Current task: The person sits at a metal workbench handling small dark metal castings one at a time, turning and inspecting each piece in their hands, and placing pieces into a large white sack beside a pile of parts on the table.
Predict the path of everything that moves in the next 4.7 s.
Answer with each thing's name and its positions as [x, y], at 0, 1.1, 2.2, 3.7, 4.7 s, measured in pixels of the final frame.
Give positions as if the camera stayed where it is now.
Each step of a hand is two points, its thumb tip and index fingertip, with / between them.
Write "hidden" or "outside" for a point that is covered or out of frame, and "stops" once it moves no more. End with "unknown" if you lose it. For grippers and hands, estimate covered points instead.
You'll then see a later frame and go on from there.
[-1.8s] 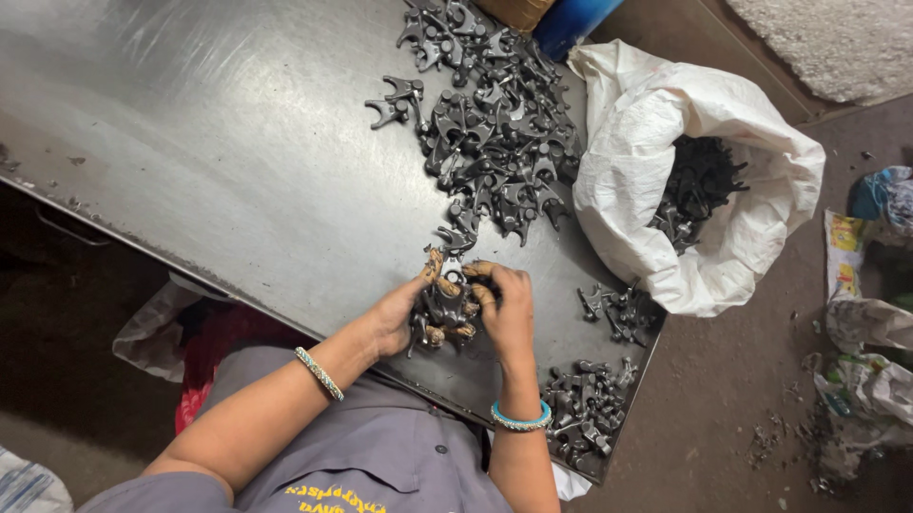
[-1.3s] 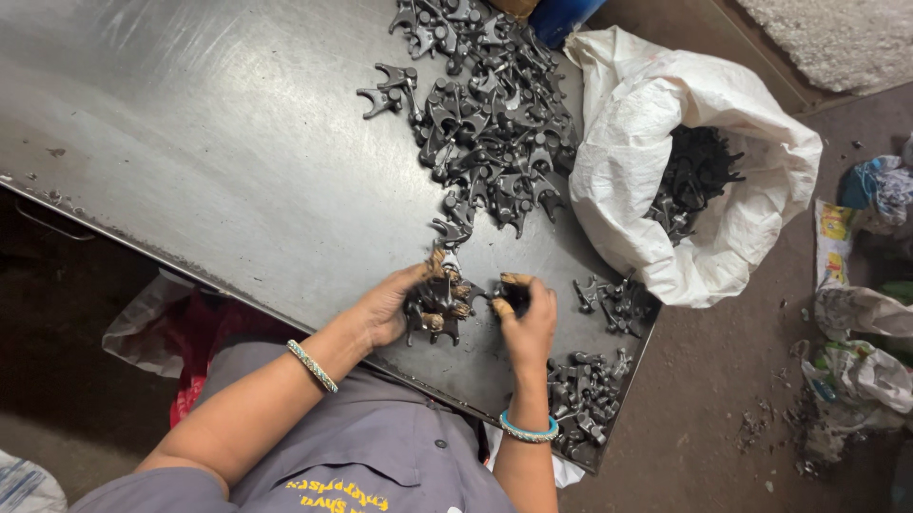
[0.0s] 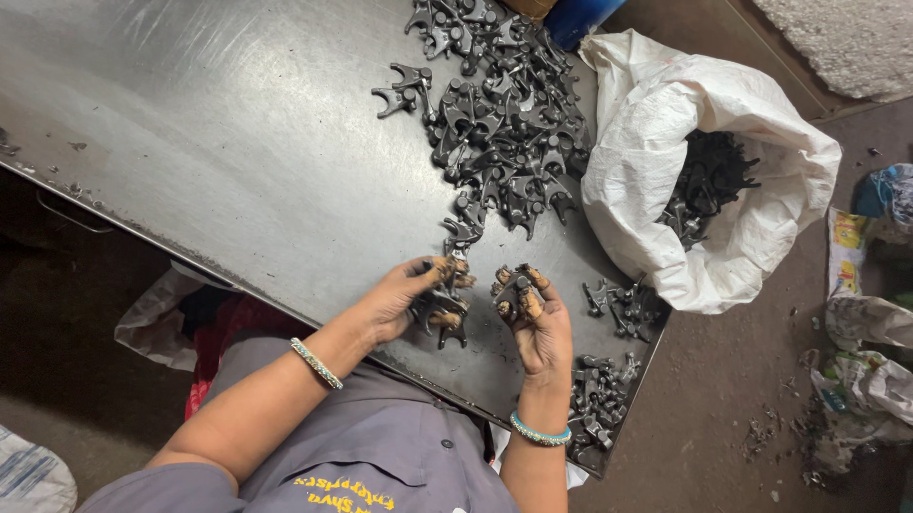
large white woven sack: [708, 174] [708, 174] [737, 120] [697, 174] [697, 174]
pile of dark metal fork castings: [504, 121] [504, 121] [504, 121] [481, 162] [431, 192]
handful of dark metal castings: [442, 306] [460, 290] hidden hidden hidden
dark metal fork casting: [514, 292] [539, 302] hidden hidden hidden
left hand: [444, 264]/[459, 266] [464, 252]/[478, 259] [619, 138]/[620, 130] [509, 183]/[532, 123] [394, 308]/[383, 272]
right hand: [528, 293]/[528, 274] [548, 309]/[562, 293] [876, 126]/outside [509, 181]/[546, 164] [511, 47]/[540, 21]

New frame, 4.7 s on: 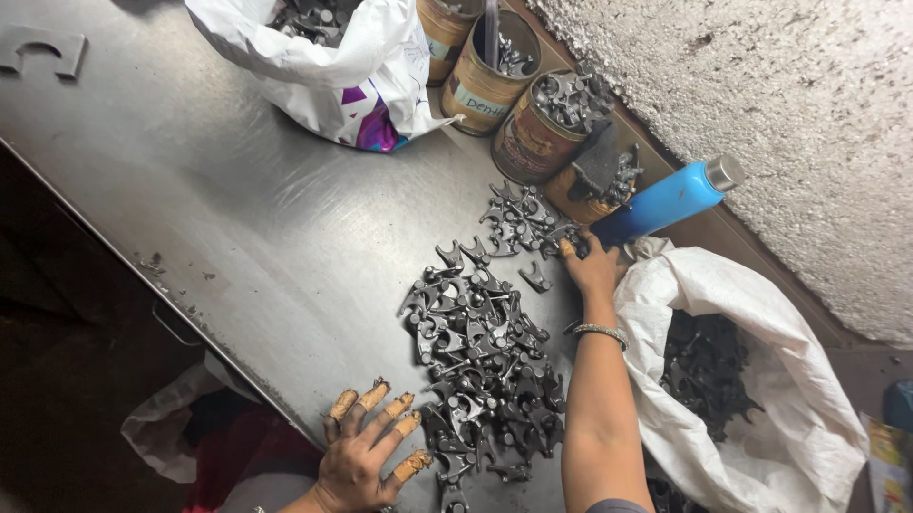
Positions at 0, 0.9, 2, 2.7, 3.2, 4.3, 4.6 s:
pile of dark metal fork castings: [485, 363] [485, 363] [485, 363] [485, 363] [473, 344] [474, 325] [474, 325]
left hand: [416, 460]/[412, 418] [417, 454]/[413, 428] [405, 461]/[405, 431] [414, 437]/[409, 416] [410, 440]/[406, 414] [475, 427]/[488, 388] [483, 430]/[492, 382]
right hand: [557, 233]/[583, 217] [480, 224]/[493, 215] [558, 272]/[586, 295] [611, 312]/[619, 327] [554, 373]/[553, 350] [498, 493]/[521, 461] [501, 474]/[529, 451]

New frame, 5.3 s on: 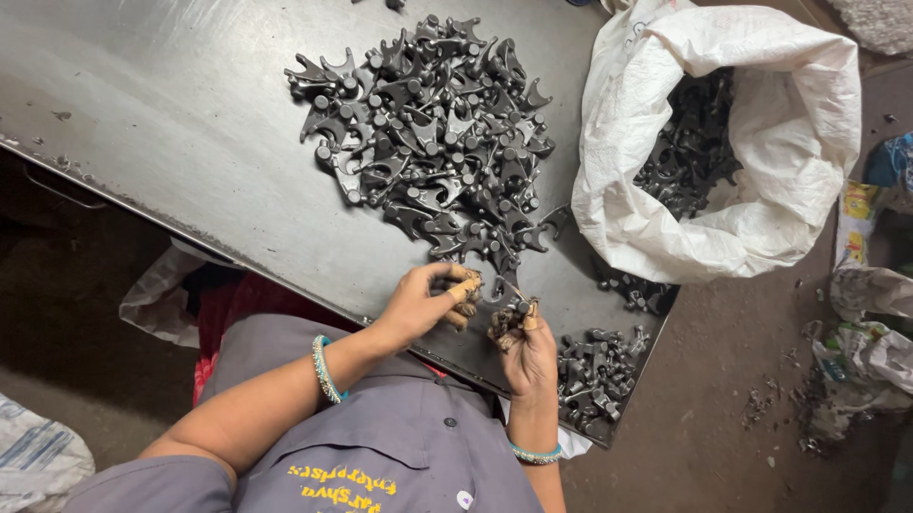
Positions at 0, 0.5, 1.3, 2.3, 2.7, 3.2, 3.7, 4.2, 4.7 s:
dark metal fork casting: [553, 222] [553, 222] [553, 222] [553, 222] [553, 222] [553, 222] [553, 224] [549, 272] [523, 280]
left hand: [470, 285]/[477, 279] [458, 282]/[474, 282] [452, 267]/[468, 285] stops
right hand: [533, 305]/[515, 295] [503, 278]/[533, 261] [523, 258]/[530, 248] [504, 284]/[523, 262] [516, 277]/[535, 253] [530, 295]/[550, 266] [536, 226]/[572, 198] [535, 275]/[558, 258] [513, 286]/[530, 265]

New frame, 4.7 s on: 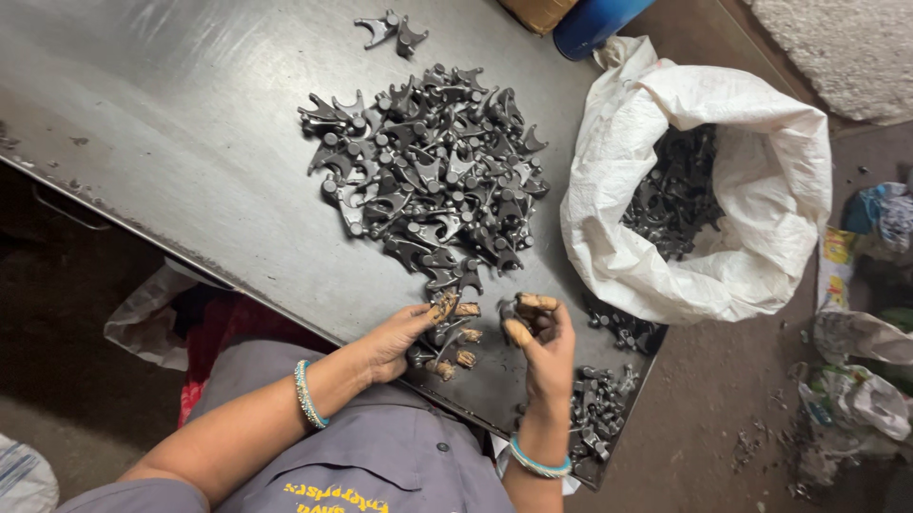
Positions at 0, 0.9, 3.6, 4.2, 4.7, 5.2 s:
dark metal fork casting: hidden hidden [502, 294] [479, 329] [682, 204] hidden
left hand: [447, 303]/[464, 309] [426, 300]/[444, 308] unknown
right hand: [506, 320]/[523, 299] [489, 347]/[512, 332] [490, 302]/[519, 283] [505, 331]/[483, 316] [532, 300]/[557, 269] [460, 305]/[467, 283]

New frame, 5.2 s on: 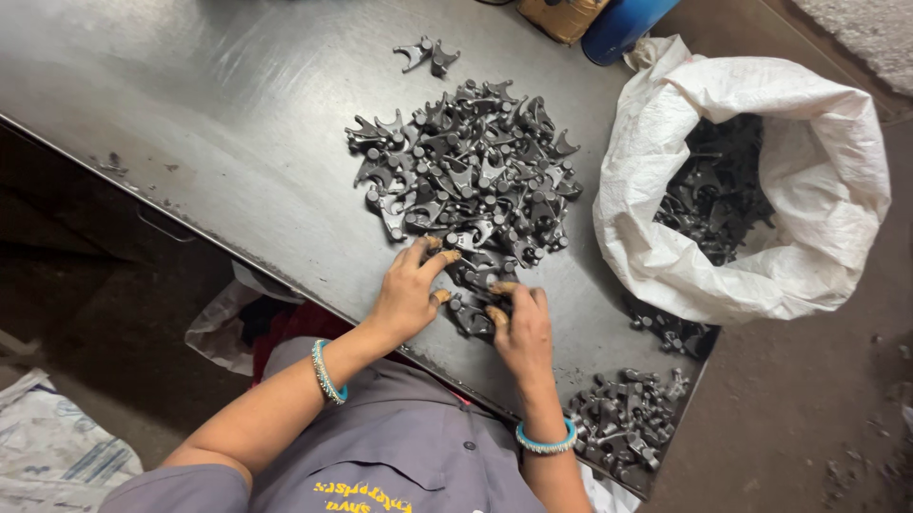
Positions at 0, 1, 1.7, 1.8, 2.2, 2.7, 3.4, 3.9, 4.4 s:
handful of dark metal castings: hidden hidden hidden hidden hidden [501, 349] [475, 330] [464, 310] [486, 333]
dark metal fork casting: [492, 302] [559, 351] [527, 337] [523, 337] [529, 352] [568, 359] [528, 325] hidden hidden
left hand: [441, 294]/[453, 254] [509, 298]/[507, 272] [493, 317]/[489, 305] [499, 326]/[495, 304] [516, 331]/[522, 310] [527, 324]/[530, 334] [486, 296]/[500, 306] [481, 297]/[489, 281] [489, 300]/[506, 309]
right hand: [500, 310]/[505, 288] [547, 346]/[558, 331] [528, 361]/[556, 337] [525, 360]/[553, 337] [536, 367]/[553, 350] [599, 363]/[584, 353] [531, 337]/[544, 315] [518, 303]/[526, 280] [530, 328]/[539, 308]

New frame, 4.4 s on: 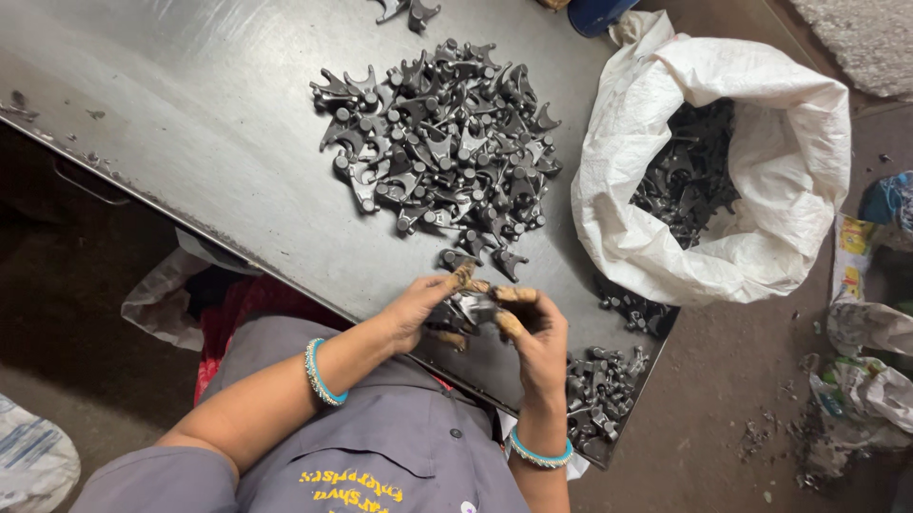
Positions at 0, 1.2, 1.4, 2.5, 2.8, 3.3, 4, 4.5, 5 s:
pile of dark metal fork castings: [439, 145] [439, 145] [439, 145] [439, 145] [439, 145] [439, 145] [441, 146] [447, 157] [460, 149]
handful of dark metal castings: [456, 311] [418, 281] [412, 275] hidden hidden hidden hidden hidden hidden
dark metal fork casting: hidden [487, 284] [506, 293] [606, 292] [554, 315] [541, 333] [656, 324] hidden hidden
left hand: [460, 277]/[476, 286] [424, 241]/[447, 258] [413, 233]/[437, 251] [631, 242]/[631, 217] [560, 301]/[550, 293] [490, 292]/[506, 257] [333, 188]/[354, 85] [361, 262]/[352, 161] [426, 263]/[410, 200]
right hand: [501, 305]/[510, 286] [477, 295]/[493, 270] [490, 299]/[514, 277] [604, 294]/[634, 272] [544, 319]/[572, 304] [541, 338]/[564, 324] [635, 316]/[659, 312] [442, 263]/[448, 237] [469, 312]/[480, 287]

